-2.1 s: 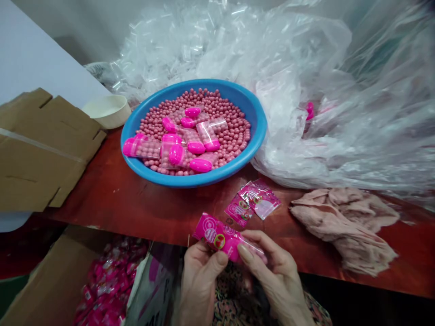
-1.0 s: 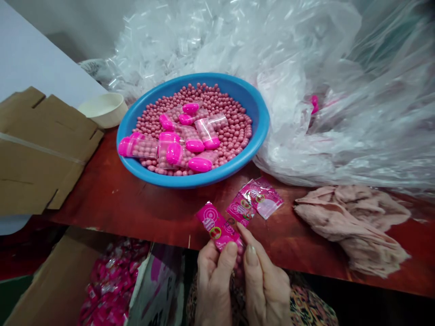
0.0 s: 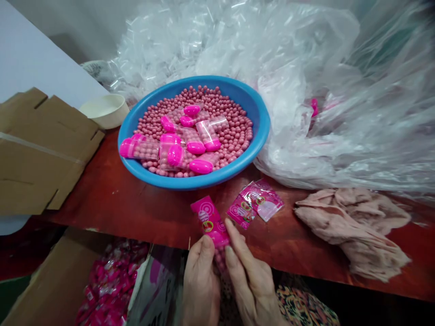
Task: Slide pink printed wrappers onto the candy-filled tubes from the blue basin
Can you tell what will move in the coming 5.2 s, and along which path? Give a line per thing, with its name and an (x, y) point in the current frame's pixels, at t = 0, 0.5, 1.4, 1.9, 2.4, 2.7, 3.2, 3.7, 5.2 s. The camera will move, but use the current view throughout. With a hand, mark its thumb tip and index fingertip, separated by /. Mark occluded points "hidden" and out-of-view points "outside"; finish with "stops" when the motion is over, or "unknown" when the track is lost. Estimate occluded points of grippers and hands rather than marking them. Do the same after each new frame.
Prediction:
clear candy tube with pink cap: (221, 252) (228, 246) (217, 242) (218, 246) (221, 241) (219, 246) (219, 245) (220, 239) (232, 245)
pink printed wrapper: (209, 221) (212, 221) (201, 216) (203, 217) (204, 220) (205, 221) (206, 217) (209, 214) (240, 223)
left hand: (209, 234)/(224, 236) (219, 236)/(225, 231) (203, 231)/(221, 225) (206, 233)/(227, 230) (214, 232)/(223, 227) (211, 228)/(221, 226) (208, 233)/(223, 227) (210, 232)/(227, 228) (230, 249)/(237, 239)
right hand: (230, 252)/(227, 220) (236, 240)/(228, 225) (224, 251)/(212, 246) (225, 244)/(216, 264) (222, 254)/(215, 259) (221, 255)/(212, 261) (221, 254)/(210, 244) (219, 248)/(209, 240) (232, 248)/(226, 236)

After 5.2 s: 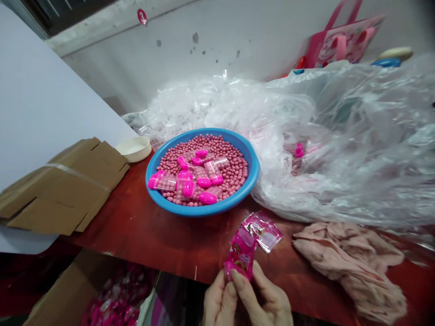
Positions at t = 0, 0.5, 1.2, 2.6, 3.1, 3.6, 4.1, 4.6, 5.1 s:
clear candy tube with pink cap: (235, 273) (248, 279) (244, 283) (245, 279) (248, 284) (242, 282) (238, 283) (239, 287) (237, 277)
pink printed wrapper: (242, 251) (256, 257) (252, 264) (251, 258) (234, 259) (225, 252) (219, 257) (220, 257) (223, 252)
left hand: (233, 275)/(240, 268) (253, 291)/(254, 273) (253, 295)/(253, 278) (250, 286)/(250, 273) (242, 273)/(243, 264) (229, 260)/(241, 262) (239, 275)/(242, 267) (232, 265)/(240, 267) (220, 262)/(235, 258)
right hand: (234, 273)/(230, 264) (234, 262)/(229, 270) (227, 264)/(219, 273) (229, 274)/(224, 266) (229, 293)/(234, 291) (230, 280)/(228, 299) (226, 289)/(221, 290) (223, 291)/(227, 308) (234, 280)/(236, 303)

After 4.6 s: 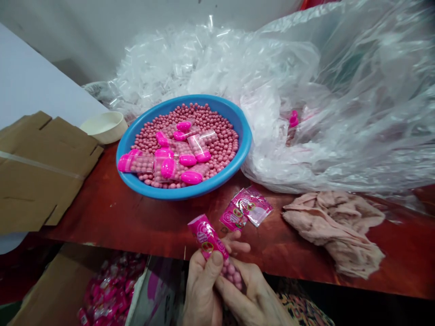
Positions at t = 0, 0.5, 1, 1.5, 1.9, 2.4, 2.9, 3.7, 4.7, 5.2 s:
clear candy tube with pink cap: (227, 266) (225, 256) (228, 257) (228, 257) (227, 254) (224, 261) (224, 255) (228, 257) (220, 250) (216, 249)
pink printed wrapper: (207, 238) (210, 233) (212, 231) (212, 233) (210, 235) (206, 249) (206, 243) (210, 234) (208, 228) (203, 225)
left hand: (219, 247)/(228, 246) (207, 243)/(223, 237) (212, 246)/(227, 238) (213, 245)/(230, 242) (188, 229)/(189, 217) (197, 231)/(205, 242) (191, 237)/(196, 225) (213, 245)/(222, 239) (213, 234)/(227, 235) (200, 234)/(221, 230)
right hand: (210, 272)/(215, 286) (221, 261)/(224, 281) (218, 261)/(226, 281) (215, 261)/(219, 276) (221, 260)/(212, 253) (221, 262)/(212, 267) (223, 258)/(216, 259) (217, 260)/(214, 264) (227, 258)/(213, 259) (228, 255)/(216, 255)

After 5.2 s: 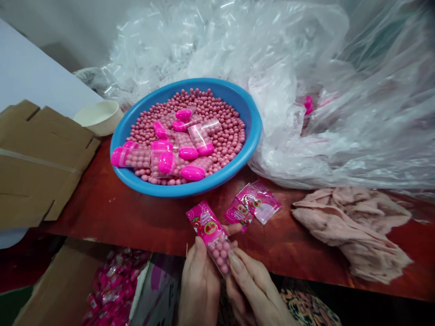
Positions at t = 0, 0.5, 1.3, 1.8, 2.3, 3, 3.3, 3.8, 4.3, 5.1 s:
clear candy tube with pink cap: (219, 249) (227, 249) (218, 250) (111, 275) (156, 274) (177, 280) (180, 279) (55, 297) hidden hidden
pink printed wrapper: (205, 223) (216, 231) (205, 239) (98, 274) (144, 268) (170, 265) (174, 265) (52, 304) hidden hidden
crumpled pale pink cloth: (351, 228) (351, 228) (351, 228) (351, 228) (351, 228) (351, 228) (351, 228) (351, 228) (357, 213) (354, 227)
left hand: (202, 233)/(224, 229) (215, 242)/(239, 241) (223, 250)/(231, 244) (137, 265)/(129, 259) (176, 276)/(173, 259) (175, 277)/(188, 274) (179, 276)/(190, 276) (82, 286)/(108, 271) (342, 235)/(359, 217) (219, 210)/(226, 207)
right hand: (232, 257)/(218, 253) (228, 255)/(215, 257) (223, 251)/(213, 272) (341, 239)/(346, 216) (256, 258)/(258, 230) (193, 298)/(177, 280) (193, 296)/(180, 280) (313, 255)/(327, 226) (365, 234)/(345, 242) (264, 207)/(259, 207)

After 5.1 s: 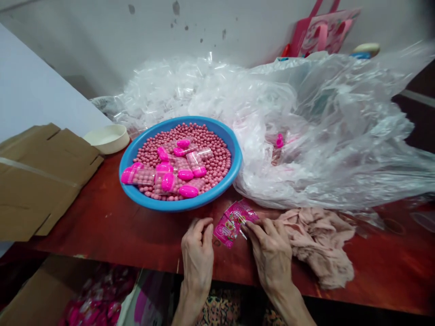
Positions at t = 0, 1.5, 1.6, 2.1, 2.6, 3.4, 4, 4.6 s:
pink printed wrapper: (245, 216) (242, 218) (240, 220) (234, 233) (228, 232) (220, 237) (218, 244) (192, 254)
left hand: (209, 225)/(215, 223) (223, 220)/(226, 215) (229, 222)/(227, 214) (230, 225)/(225, 234) (222, 227)/(217, 229) (218, 239)/(217, 238) (208, 229)/(216, 240) (178, 231)/(177, 240)
right hand: (246, 223)/(243, 224) (256, 227)/(254, 226) (253, 230)/(252, 230) (247, 239)/(240, 245) (237, 240)/(234, 242) (233, 243)/(225, 243) (227, 244)/(222, 259) (197, 151)/(200, 150)

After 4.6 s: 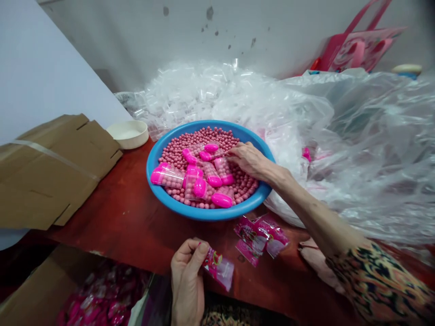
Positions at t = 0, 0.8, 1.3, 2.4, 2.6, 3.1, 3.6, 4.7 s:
clear candy tube with pink cap: (223, 168) (271, 191) (267, 273) (267, 274) (268, 275) (268, 275) (264, 271) (261, 283)
pink printed wrapper: (217, 267) (217, 257) (226, 256) (233, 248) (235, 247) (236, 243) (243, 246) (252, 267)
left hand: (206, 240)/(203, 249) (200, 238)/(199, 245) (208, 240)/(207, 247) (244, 247)/(219, 223) (247, 248)/(235, 229) (257, 258)/(256, 262) (262, 260)/(258, 261) (262, 288)/(264, 297)
right hand: (224, 156)/(227, 156) (267, 203)/(272, 186) (266, 292)/(273, 269) (269, 289)/(274, 267) (269, 291)/(275, 271) (263, 290)/(274, 270) (259, 283)/(268, 265) (259, 299)/(262, 282)

